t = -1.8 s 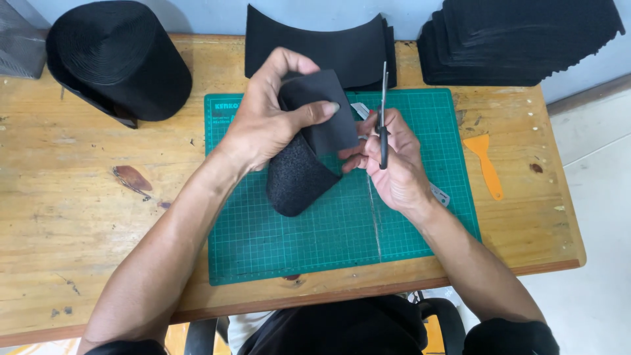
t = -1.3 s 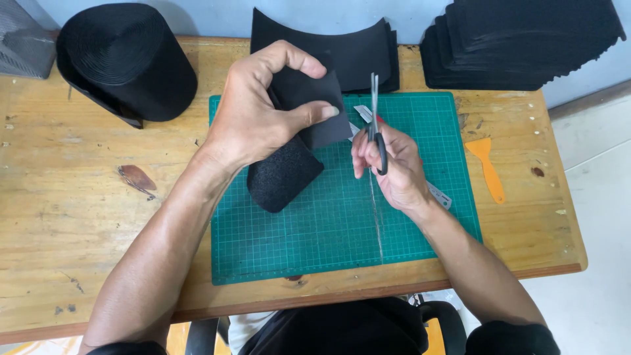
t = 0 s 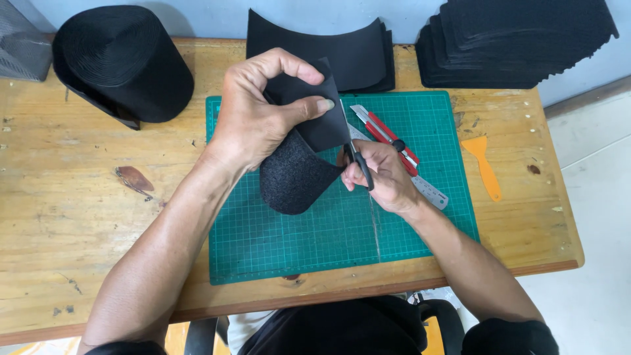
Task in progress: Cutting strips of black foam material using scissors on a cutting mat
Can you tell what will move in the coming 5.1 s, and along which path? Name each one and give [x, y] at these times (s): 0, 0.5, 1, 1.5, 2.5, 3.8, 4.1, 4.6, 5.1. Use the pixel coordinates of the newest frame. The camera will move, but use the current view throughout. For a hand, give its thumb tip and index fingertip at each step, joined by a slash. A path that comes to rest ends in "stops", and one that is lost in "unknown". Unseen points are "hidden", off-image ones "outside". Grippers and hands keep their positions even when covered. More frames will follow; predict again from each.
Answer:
black foam strip: [306, 144] [305, 147] [309, 146] [311, 143] [312, 148] [312, 152] [312, 153] [314, 150] [320, 155]
black-handled scissors: [352, 146] [352, 145] [355, 144] [352, 141] [354, 145] [354, 148] [355, 145] [359, 138] [400, 116]
left hand: [332, 102]/[318, 81] [332, 106]/[317, 82] [335, 105]/[322, 86] [336, 101]/[318, 90] [339, 108]/[320, 96] [335, 102]/[321, 96] [337, 103]/[323, 98] [337, 101]/[323, 96] [333, 118]/[345, 110]
right hand: [349, 169]/[352, 179] [348, 168]/[354, 179] [345, 166]/[348, 173] [352, 162]/[348, 178] [359, 163]/[353, 178] [350, 167]/[350, 178] [349, 166]/[345, 174] [351, 163]/[353, 171] [379, 133]/[378, 111]

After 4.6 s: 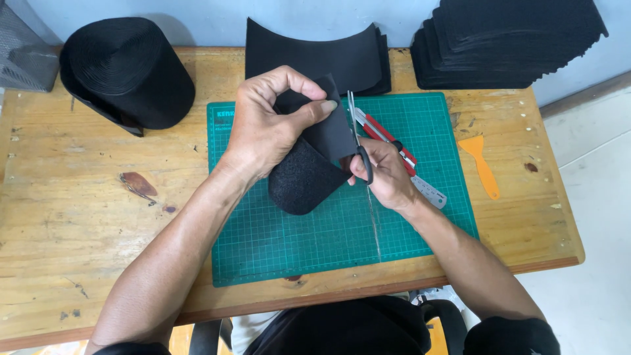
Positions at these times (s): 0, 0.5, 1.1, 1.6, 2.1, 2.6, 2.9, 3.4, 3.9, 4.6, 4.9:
black-handled scissors: [357, 139] [396, 117] [366, 115] [355, 132] [351, 140] stops
left hand: [334, 103]/[320, 99] [331, 120]/[342, 111] [320, 107]/[331, 96] [324, 99]/[323, 87] [332, 105]/[320, 102] [333, 104]/[321, 104] [335, 106]/[322, 104] [332, 100]/[327, 96] [327, 104]/[332, 100] stops
right hand: [350, 164]/[352, 171] [376, 134]/[375, 113] [352, 141]/[372, 120] [350, 157]/[351, 164] [344, 162]/[347, 172] [348, 164]/[348, 173] [342, 158]/[353, 176] [344, 164]/[348, 174] [341, 167]/[345, 174] [340, 162]/[349, 176] [339, 163]/[347, 174]

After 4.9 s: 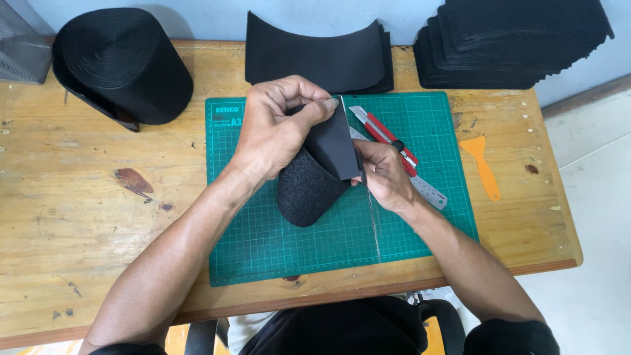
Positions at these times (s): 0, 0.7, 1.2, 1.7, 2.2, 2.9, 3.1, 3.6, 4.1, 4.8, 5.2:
black foam strip: [317, 163] [315, 162] [318, 148] [299, 166] [299, 166] [306, 149] [308, 143] [322, 124] [320, 123] [318, 178] [319, 180]
black-handled scissors: [353, 143] [352, 143] [406, 103] [360, 128] [350, 135] [426, 101] [428, 108] [445, 91] [440, 70] [393, 112] [393, 110]
left hand: [329, 105]/[335, 102] [329, 106]/[334, 102] [318, 94]/[315, 76] [348, 109]/[329, 77] [313, 80]/[303, 72] [287, 145]/[282, 104] [311, 137]/[317, 107] [300, 87]/[296, 80] [295, 87]/[290, 81] [363, 148]/[360, 132] [362, 141]/[358, 133]
right hand: [341, 163]/[348, 175] [339, 158]/[351, 176] [386, 122]/[382, 137] [358, 146]/[388, 129] [346, 152]/[379, 131] [427, 123]/[449, 106] [433, 128]/[450, 108] [430, 95]/[443, 79] [437, 86]/[416, 92] [363, 135]/[391, 118] [365, 134]/[385, 118]

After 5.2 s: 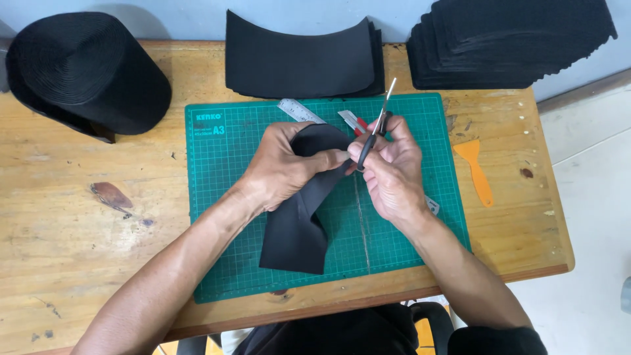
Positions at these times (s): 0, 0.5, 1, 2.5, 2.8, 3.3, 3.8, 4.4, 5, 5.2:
black foam strip: [301, 200] [283, 176] [285, 175] [284, 181] [280, 179] [300, 196] [303, 197] [309, 201] stops
black-handled scissors: [381, 120] [357, 145] [338, 155] [336, 152] [336, 153] [341, 156] stops
left hand: [347, 155]/[343, 147] [321, 117]/[308, 111] [311, 108]/[292, 102] [315, 112]/[300, 108] [315, 114]/[300, 108] [329, 123]/[312, 122] [330, 127]/[313, 128] [333, 131]/[315, 135] stops
right hand: [352, 147]/[373, 128] [341, 172]/[344, 172] [324, 182]/[335, 195] [322, 178]/[330, 191] stops

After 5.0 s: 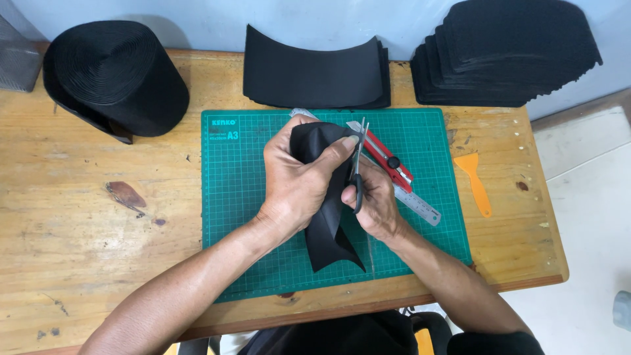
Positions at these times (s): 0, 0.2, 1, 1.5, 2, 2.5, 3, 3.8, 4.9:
black foam strip: [329, 200] [331, 200] [333, 200] [331, 200] [329, 199] [319, 195] [309, 195] [310, 196] [293, 193]
left hand: [351, 139]/[334, 142] [352, 138]/[332, 142] [348, 137]/[331, 144] [348, 138]/[331, 145] [350, 139]/[331, 145] [347, 137]/[331, 140] [345, 138]/[330, 135] [348, 137]/[330, 136] [336, 142]/[325, 138]
right hand: [338, 186]/[347, 192] [339, 184]/[344, 191] [336, 185]/[338, 192] [340, 187]/[332, 185] [343, 187]/[336, 185] [345, 192]/[338, 196] [346, 193]/[337, 197] [343, 194]/[337, 198] [342, 202]/[338, 206]

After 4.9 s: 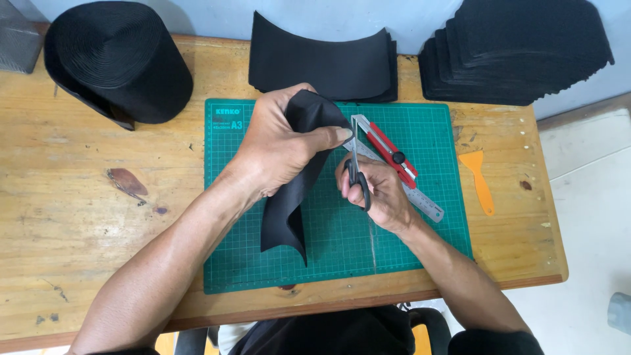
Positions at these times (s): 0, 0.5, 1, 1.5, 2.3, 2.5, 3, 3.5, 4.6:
black foam strip: [298, 182] [291, 182] [287, 184] [286, 184] [289, 165] [302, 155] [314, 163] [325, 176] [328, 177]
black-handled scissors: [355, 164] [353, 164] [353, 166] [352, 167] [372, 151] [384, 143] [380, 148] [360, 154] [357, 156]
left hand: [344, 131]/[333, 127] [340, 133]/[332, 124] [341, 136]/[333, 130] [336, 137]/[330, 130] [337, 105]/[307, 109] [328, 91]/[301, 97] [331, 94]/[308, 100] [345, 110]/[326, 113] [339, 114]/[321, 121]
right hand: [347, 193]/[342, 198] [346, 193]/[345, 200] [347, 194]/[344, 201] [350, 195]/[344, 203] [368, 178]/[359, 188] [381, 171]/[365, 182] [374, 177]/[360, 185] [345, 181]/[353, 194] [343, 177]/[349, 190]

